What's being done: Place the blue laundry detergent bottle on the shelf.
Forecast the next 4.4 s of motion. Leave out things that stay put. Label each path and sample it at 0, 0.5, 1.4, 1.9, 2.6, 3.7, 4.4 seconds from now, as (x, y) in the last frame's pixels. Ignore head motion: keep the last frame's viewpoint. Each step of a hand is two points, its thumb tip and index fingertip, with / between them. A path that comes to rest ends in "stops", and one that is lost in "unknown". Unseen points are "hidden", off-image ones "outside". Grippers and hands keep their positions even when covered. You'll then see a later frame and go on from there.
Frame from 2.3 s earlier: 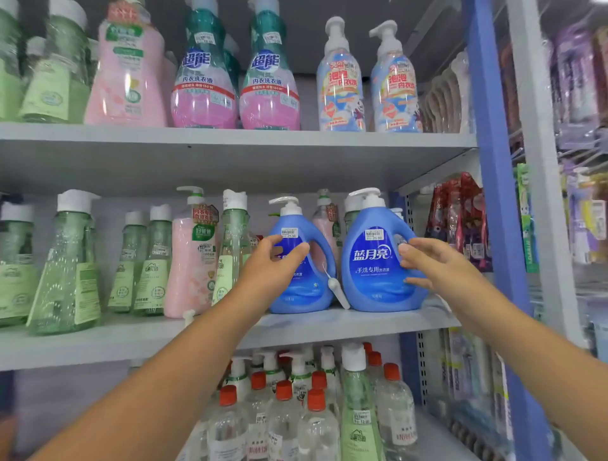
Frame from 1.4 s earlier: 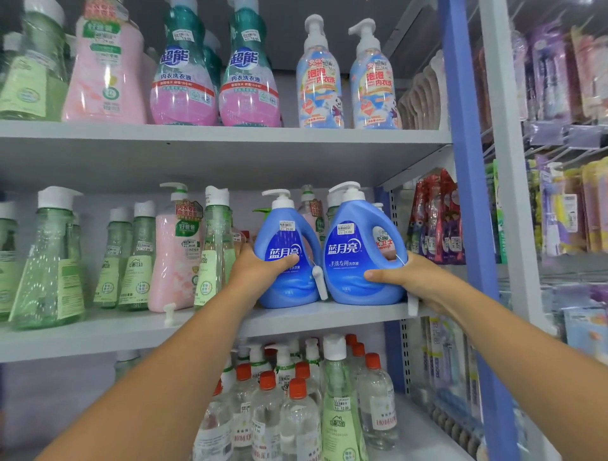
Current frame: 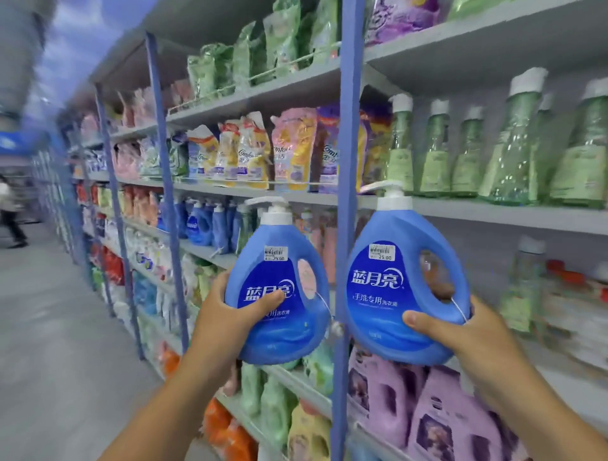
blue pump detergent bottle: (277, 295) (205, 268) (214, 236) (232, 234) (237, 220) stops
blue pump detergent bottle: (407, 285) (289, 273) (265, 258) (279, 257) (292, 262) stops
left hand: (283, 294)/(256, 270) (209, 270)/(193, 258) (217, 241)/(212, 232) (234, 240)/(233, 232) (192, 217)/(190, 213) unknown
right hand: (407, 319)/(411, 289) (278, 290)/(286, 275) (237, 259)/(249, 255) (248, 255)/(261, 248) (203, 220)/(215, 211) unknown

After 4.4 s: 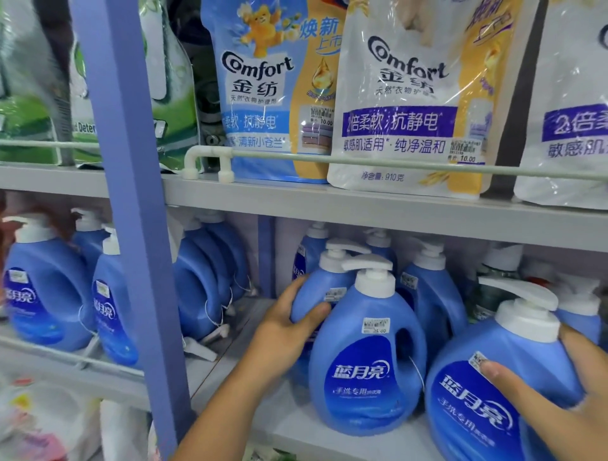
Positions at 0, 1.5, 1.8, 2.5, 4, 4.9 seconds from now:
blue pump detergent bottle: (368, 359) (368, 359) (368, 359) (368, 359) (274, 289) (311, 277)
blue pump detergent bottle: hidden hidden hidden (473, 392) (318, 343) (277, 328)
blue pump detergent bottle: hidden (335, 318) (326, 309) (302, 283) hidden hidden
blue pump detergent bottle: (310, 257) hidden (334, 260) (334, 260) hidden hidden
blue pump detergent bottle: (382, 252) (382, 252) (382, 252) (382, 252) (382, 252) (366, 290)

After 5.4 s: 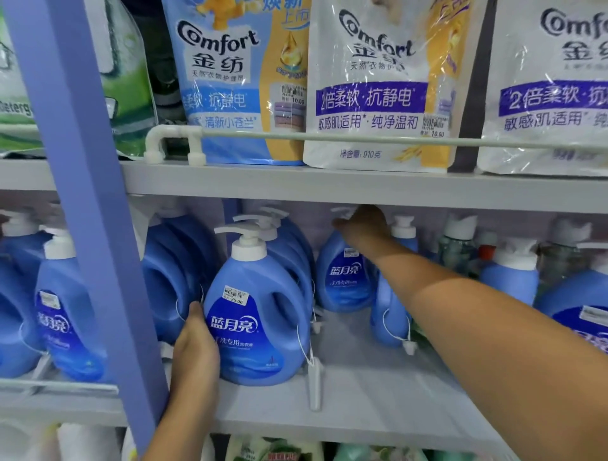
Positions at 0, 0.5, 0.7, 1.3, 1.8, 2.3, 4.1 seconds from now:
blue pump detergent bottle: (579, 309) (579, 309) (579, 309) (579, 309) (579, 309) (579, 309) outside
blue pump detergent bottle: (344, 271) (345, 268) (345, 266) (338, 254) hidden hidden hidden
blue pump detergent bottle: (394, 299) (394, 299) (394, 299) (375, 292) (344, 272) (353, 274) (353, 274)
left hand: (193, 302)/(216, 307) (207, 295)/(217, 291) (222, 299)/(220, 292) (224, 298)/(221, 291) (225, 299)/(224, 292) (221, 299)/(218, 291) (231, 302)/(214, 294)
right hand: (334, 220)/(341, 223) (328, 238)/(357, 222) (324, 232)/(354, 220) (375, 274)/(383, 239) (338, 295)/(376, 238) (538, 256)/(560, 236) (583, 292)/outside

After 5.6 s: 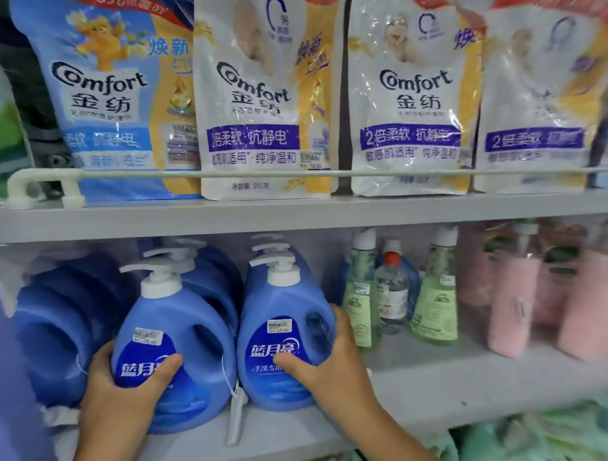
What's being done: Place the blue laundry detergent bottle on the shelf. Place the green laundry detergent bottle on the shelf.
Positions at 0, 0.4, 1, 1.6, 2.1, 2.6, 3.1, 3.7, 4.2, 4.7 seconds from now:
green bottle with white cap: (360, 297) (360, 297) (390, 303) (494, 353) outside outside outside outside outside outside
green bottle with white cap: (437, 293) (437, 293) (485, 299) outside outside outside outside outside outside hidden
left hand: (198, 353)/(144, 333) (384, 335)/(370, 302) (425, 313)/(391, 298) (555, 410)/(518, 361) outside outside outside outside outside unknown
right hand: (274, 363)/(313, 304) (441, 292)/(455, 280) (443, 315)/(449, 297) (562, 390)/(563, 336) outside outside outside outside outside unknown

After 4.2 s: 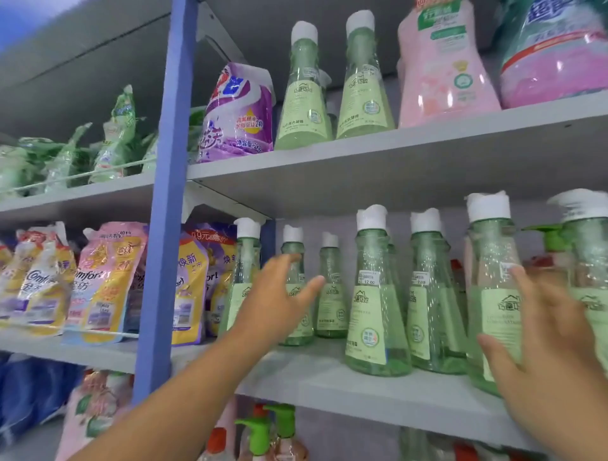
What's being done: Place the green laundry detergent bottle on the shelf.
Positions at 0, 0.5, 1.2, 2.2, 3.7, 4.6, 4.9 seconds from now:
green bottle with white cap: (375, 304) (375, 304) (375, 304) (375, 304) (375, 304) (247, 295) (251, 292)
green bottle with white cap: (502, 309) hidden hidden hidden hidden (299, 299) (303, 295)
green bottle with white cap: (242, 285) hidden hidden (284, 282) (284, 282) (284, 282) hidden
green bottle with white cap: (295, 290) (295, 290) (295, 290) hidden (252, 283) stops

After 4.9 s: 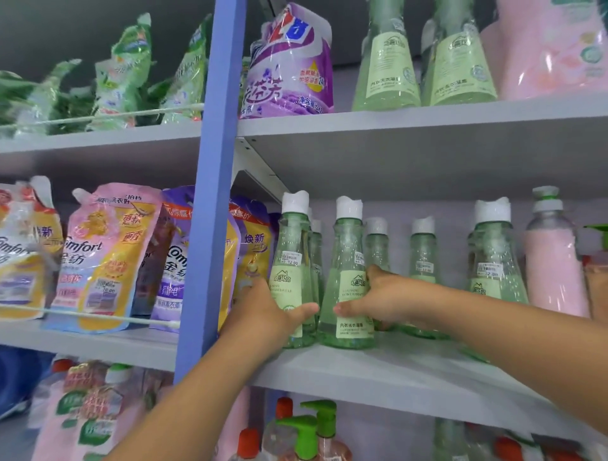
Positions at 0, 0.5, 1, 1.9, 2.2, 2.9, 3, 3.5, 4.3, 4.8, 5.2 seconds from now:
green bottle with white cap: (348, 283) (357, 286) (357, 286) (357, 286) (359, 285) (357, 287) (347, 287) (345, 290) (345, 290) (344, 288) (366, 286)
green bottle with white cap: (377, 257) (377, 257) (383, 279) (352, 274) (340, 272) (340, 272) (344, 273) (359, 276) (360, 277) (350, 276) (339, 276)
left hand: (325, 302)/(275, 285) (307, 299)/(279, 293) (309, 298)/(282, 290) (309, 299)/(284, 289) (310, 299)/(285, 292) (307, 299)/(283, 291) (304, 298)/(280, 293) (314, 286)/(285, 266) (307, 292)/(283, 275) (300, 300)/(270, 273) (299, 300)/(269, 270)
right hand: (331, 311)/(357, 278) (371, 282)/(384, 284) (377, 274)/(379, 274) (362, 238)/(361, 267) (346, 298)/(354, 296) (347, 295)/(348, 311) (340, 294)/(339, 312) (351, 263)/(363, 265) (346, 273)/(354, 267) (315, 306)/(340, 269) (339, 308)/(365, 282)

